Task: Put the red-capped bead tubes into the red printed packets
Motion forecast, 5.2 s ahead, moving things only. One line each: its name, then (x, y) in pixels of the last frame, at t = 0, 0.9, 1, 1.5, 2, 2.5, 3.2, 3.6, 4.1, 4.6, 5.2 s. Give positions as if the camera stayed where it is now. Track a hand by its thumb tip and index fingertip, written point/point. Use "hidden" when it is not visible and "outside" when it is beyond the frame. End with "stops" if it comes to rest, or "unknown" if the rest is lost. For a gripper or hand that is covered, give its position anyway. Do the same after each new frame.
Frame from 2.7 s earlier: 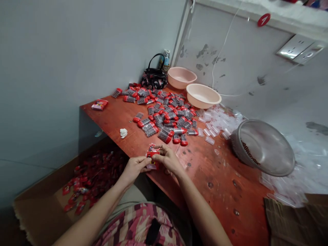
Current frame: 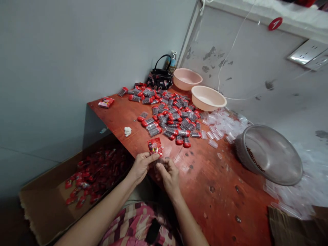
red printed packet: (155, 148) (154, 146) (153, 147) (152, 148) (153, 156) hidden hidden hidden hidden hidden hidden
red printed packet: (155, 149) (155, 149) (155, 149) (155, 149) (155, 149) (155, 149) (163, 152) (160, 156) (152, 152) (158, 151) (162, 151)
red-capped bead tube: (187, 142) (187, 142) (187, 142) (187, 142) (187, 142) (187, 142) (187, 142) (187, 139) (187, 150) (165, 162) (166, 161)
left hand: (159, 155)/(159, 158) (155, 153)/(157, 157) (155, 153)/(157, 157) (157, 154)/(158, 156) (156, 165)/(159, 173) (147, 160)/(146, 151) (160, 157)/(160, 151) (160, 158)/(159, 161) (153, 150)/(153, 152) (161, 152)/(161, 153) (165, 158)/(165, 158)
right hand: (160, 165)/(161, 164) (160, 164)/(161, 163) (160, 165)/(161, 163) (159, 168)/(161, 165) (155, 167)/(162, 166) (163, 161)/(164, 164) (163, 152)/(165, 147) (188, 143)/(181, 139) (188, 152)/(184, 153) (169, 164)/(164, 165) (169, 165)/(165, 163)

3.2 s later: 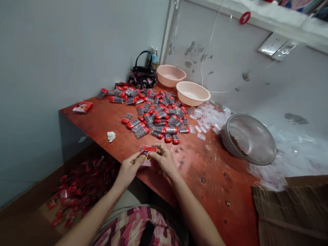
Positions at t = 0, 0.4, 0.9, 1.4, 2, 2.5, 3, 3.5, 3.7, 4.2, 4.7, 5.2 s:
red printed packet: (148, 154) (146, 158) (139, 155) (144, 153) (148, 153) (149, 153) (147, 152) (127, 172) hidden hidden hidden hidden
red printed packet: hidden hidden hidden hidden hidden hidden hidden (143, 154) (143, 154) (144, 153) (147, 156) (149, 158)
red-capped bead tube: (175, 139) (175, 136) (175, 148) (153, 164) (154, 163) (153, 166) (152, 165) (136, 173) hidden hidden hidden hidden
left hand: (147, 159)/(148, 153) (148, 160)/(148, 163) (140, 153)/(140, 154) (147, 154)/(148, 155) (152, 159)/(153, 160) (154, 163)/(155, 168) (152, 160)/(154, 162) (142, 175)/(145, 173) (109, 171)/(121, 166) (144, 155)/(147, 149) (145, 157)/(148, 154) (151, 157)/(153, 154)
right hand: (150, 153)/(152, 148) (176, 140)/(170, 137) (176, 150)/(173, 151) (158, 165)/(153, 167) (158, 166)/(154, 164) (158, 165)/(152, 167) (158, 168)/(156, 164) (141, 169)/(148, 165) (141, 167)/(145, 164) (153, 160)/(153, 163) (151, 155)/(153, 147) (152, 151)/(153, 146)

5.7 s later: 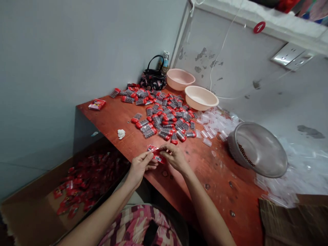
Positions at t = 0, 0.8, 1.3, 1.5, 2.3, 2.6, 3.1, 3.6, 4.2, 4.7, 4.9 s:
red printed packet: (156, 156) (151, 158) (148, 159) (147, 159) (154, 157) (155, 157) (149, 152) (150, 151) (149, 153) (155, 152) (153, 151)
red-capped bead tube: (181, 136) (180, 141) (180, 145) (168, 163) (158, 168) (158, 170) (154, 167) (153, 166) (154, 168) (160, 166) (157, 166)
right hand: (162, 153)/(159, 151) (182, 136)/(176, 133) (178, 151)/(176, 151) (167, 168)/(165, 171) (157, 174)/(155, 177) (157, 173)/(155, 178) (158, 172)/(157, 168) (157, 171)/(157, 169) (156, 174)/(157, 170) (162, 171)/(163, 169) (161, 170)/(161, 168)

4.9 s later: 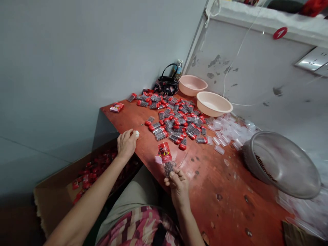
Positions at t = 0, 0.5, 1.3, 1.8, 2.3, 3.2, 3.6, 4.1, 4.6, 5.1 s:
red printed packet: (165, 153) (163, 152) (163, 154) (166, 157) (167, 157) (167, 158) (166, 159) (170, 165) (146, 160) hidden
red-capped bead tube: (169, 167) (166, 167) (167, 168) (168, 171) (170, 171) (170, 172) (171, 172) (172, 175) (150, 166) hidden
left hand: (138, 137)/(137, 132) (159, 156)/(164, 158) (166, 161)/(167, 162) (167, 162)/(169, 163) (169, 164)/(171, 167) (170, 166)/(171, 166) (170, 165)/(171, 166) (174, 171)/(174, 176) (145, 165)/(152, 165) (165, 159)/(166, 152)
right hand: (172, 172)/(172, 170) (170, 171)/(170, 170) (168, 178)/(169, 173) (172, 176)/(170, 175) (173, 176)/(172, 176) (172, 176)/(170, 177) (174, 178)/(172, 176) (176, 176)/(175, 175) (166, 177)/(170, 174) (171, 169)/(170, 174)

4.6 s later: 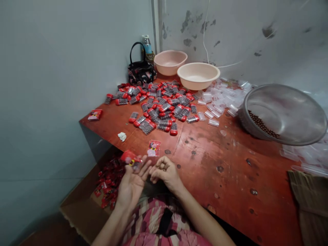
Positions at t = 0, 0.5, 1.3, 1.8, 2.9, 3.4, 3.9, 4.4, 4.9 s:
red printed packet: (153, 148) (152, 148) (155, 155) (144, 149) (157, 147) (152, 146) (152, 146) (152, 150) (153, 150)
red-capped bead tube: (174, 128) (174, 128) (174, 128) (176, 135) (163, 163) (162, 158) (160, 160) (160, 162) (158, 162)
left hand: (131, 165)/(140, 163) (154, 152)/(154, 145) (156, 155)/(157, 157) (145, 148)/(146, 148) (160, 153)/(163, 157) (157, 151)/(159, 154) (156, 156)/(159, 160) (157, 158)/(163, 158) (157, 158)/(161, 161)
right hand: (153, 171)/(160, 166) (159, 161)/(161, 165) (168, 139)/(165, 137) (174, 139)/(172, 137) (164, 161)/(164, 165) (162, 160)/(162, 159) (162, 163)/(163, 163) (160, 167)/(161, 168) (161, 165)/(163, 165)

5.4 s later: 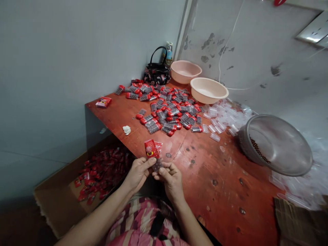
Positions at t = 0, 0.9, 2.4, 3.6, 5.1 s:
red printed packet: (152, 151) (116, 149) hidden hidden hidden
red printed packet: hidden (156, 149) (147, 155) (152, 148) (158, 145)
red-capped bead tube: (157, 164) (119, 156) hidden hidden hidden
red-capped bead tube: (168, 131) (168, 131) hidden (163, 159) (162, 160)
left hand: (156, 159)/(160, 159) (119, 159)/(125, 158) (150, 153)/(150, 156) (152, 147)/(153, 146) (160, 154)/(163, 158)
right hand: (162, 169)/(162, 167) (145, 166)/(149, 162) (165, 127)/(166, 126) (164, 166)/(162, 161) (165, 159)/(163, 161)

